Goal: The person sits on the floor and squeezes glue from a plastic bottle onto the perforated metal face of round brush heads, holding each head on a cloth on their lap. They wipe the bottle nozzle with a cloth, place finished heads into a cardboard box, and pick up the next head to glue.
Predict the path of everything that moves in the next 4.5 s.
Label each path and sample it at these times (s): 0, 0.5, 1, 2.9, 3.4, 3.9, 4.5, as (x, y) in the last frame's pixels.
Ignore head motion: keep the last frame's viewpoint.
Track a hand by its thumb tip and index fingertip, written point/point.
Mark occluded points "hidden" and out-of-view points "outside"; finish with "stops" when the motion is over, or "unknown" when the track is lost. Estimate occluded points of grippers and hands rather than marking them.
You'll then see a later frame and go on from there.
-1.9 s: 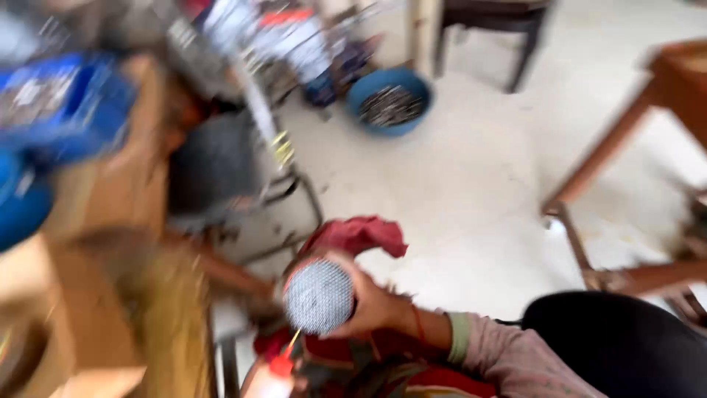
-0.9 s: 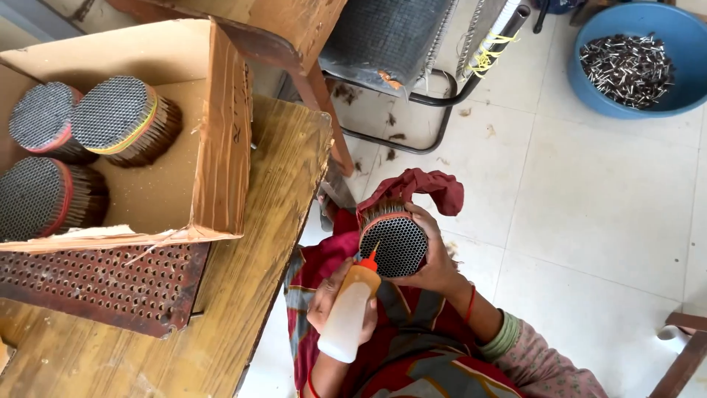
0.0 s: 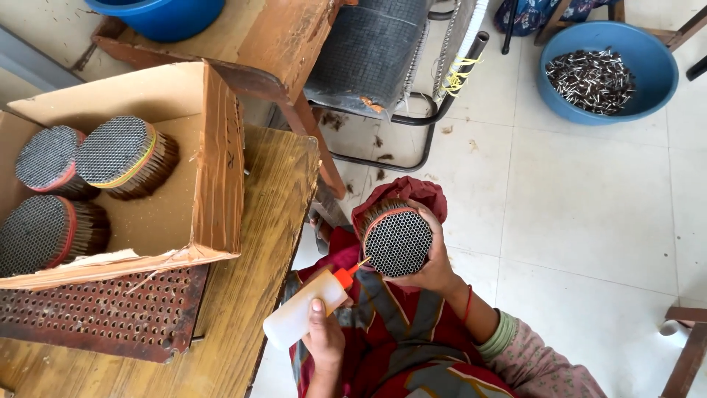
plastic glue bottle with red nozzle: (306, 308) (315, 296) (318, 298) hidden hidden hidden (317, 340)
round brush head with red band: (397, 240) (397, 239) (400, 235) (266, 33) (263, 39) (248, 67) (248, 67)
red cloth rag: (407, 195) (408, 192) (415, 192) (345, 64) (327, 101) (387, 164) (350, 297)
left hand: (317, 302)/(325, 278) (325, 289)/(334, 267) (330, 290)/(338, 271) unknown
right hand: (386, 279)/(422, 208) (384, 278)/(420, 209) (384, 274)/(420, 207) (270, 60)/(295, 17) (300, 58)/(293, 30) (382, 134)/(367, 115) (372, 299)/(355, 283)

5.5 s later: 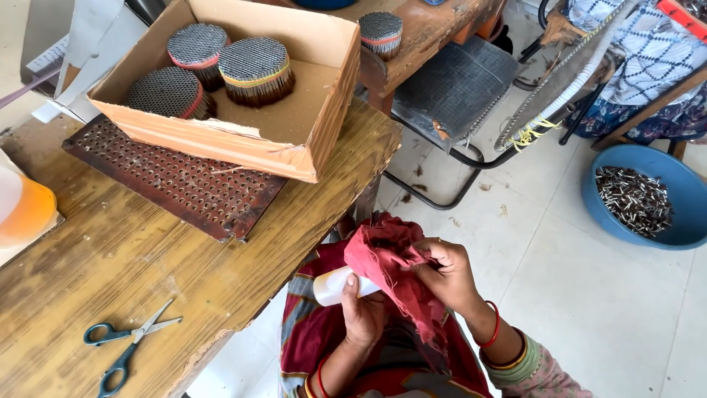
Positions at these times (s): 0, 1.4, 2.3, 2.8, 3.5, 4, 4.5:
plastic glue bottle with red nozzle: (342, 285) (321, 272) (311, 282) (306, 299) (298, 327) (356, 289) (357, 288)
round brush head with yellow band: (256, 70) (256, 70) (256, 70) (280, 44) (427, 275) (414, 286) (421, 295)
red cloth rag: (395, 265) (395, 265) (431, 138) (408, 30) (467, 214) (504, 306) (502, 299)
left hand: (350, 278)/(360, 262) (313, 268)/(341, 255) (299, 278)/(331, 254) unknown
right hand: (414, 263)/(410, 258) (388, 250)/(387, 243) (399, 43)/(387, 22) (281, 77)/(313, 32) (447, 305)/(431, 213) (436, 317)/(432, 264) (437, 325)/(437, 266)

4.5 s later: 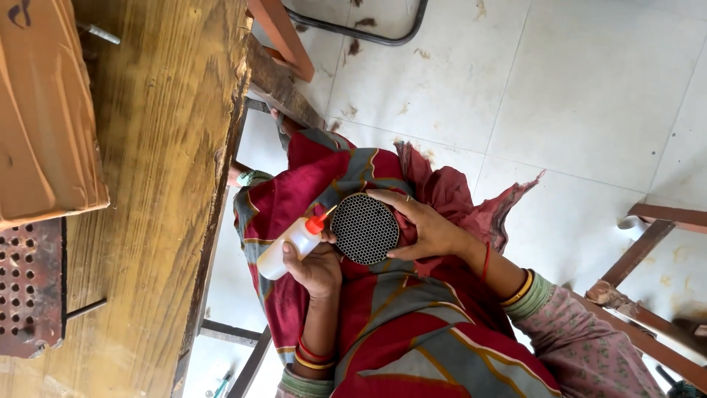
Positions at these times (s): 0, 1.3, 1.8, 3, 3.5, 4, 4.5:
plastic glue bottle with red nozzle: (289, 248) (360, 294) (374, 293) (376, 299) (378, 299) (372, 306) (380, 290)
red cloth rag: (455, 201) (460, 183) stops
left hand: (283, 247)/(306, 221) (384, 280)/(365, 255) (392, 277)/(369, 247) (397, 282)/(370, 253) (398, 283)/(371, 254) (397, 286)/(370, 256) (400, 273)/(372, 247)

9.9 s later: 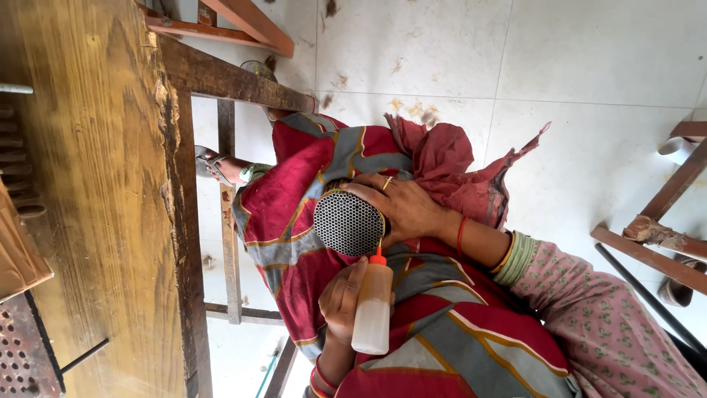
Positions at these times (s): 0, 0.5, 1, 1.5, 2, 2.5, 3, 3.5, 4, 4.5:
plastic glue bottle with red nozzle: (373, 306) (367, 293) (370, 294) (369, 293) (369, 295) (368, 298) (368, 300) (367, 303) stops

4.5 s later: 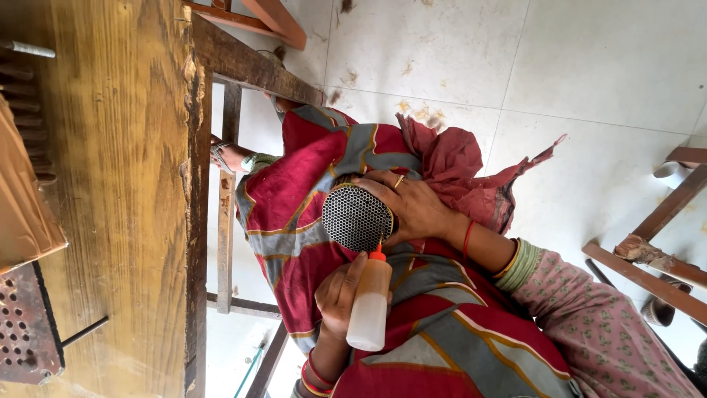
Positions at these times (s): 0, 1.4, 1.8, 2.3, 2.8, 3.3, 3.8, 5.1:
plastic glue bottle with red nozzle: (370, 302) (369, 308) (371, 302) (363, 298) (373, 279) (375, 276) (373, 277) (372, 285)
left hand: (390, 282)/(360, 254) (389, 290)/(360, 258) (391, 287)/(362, 257) (388, 280)/(362, 252) (392, 258)/(367, 238) (394, 256)/(366, 235) (393, 259)/(363, 234) (392, 267)/(364, 243)

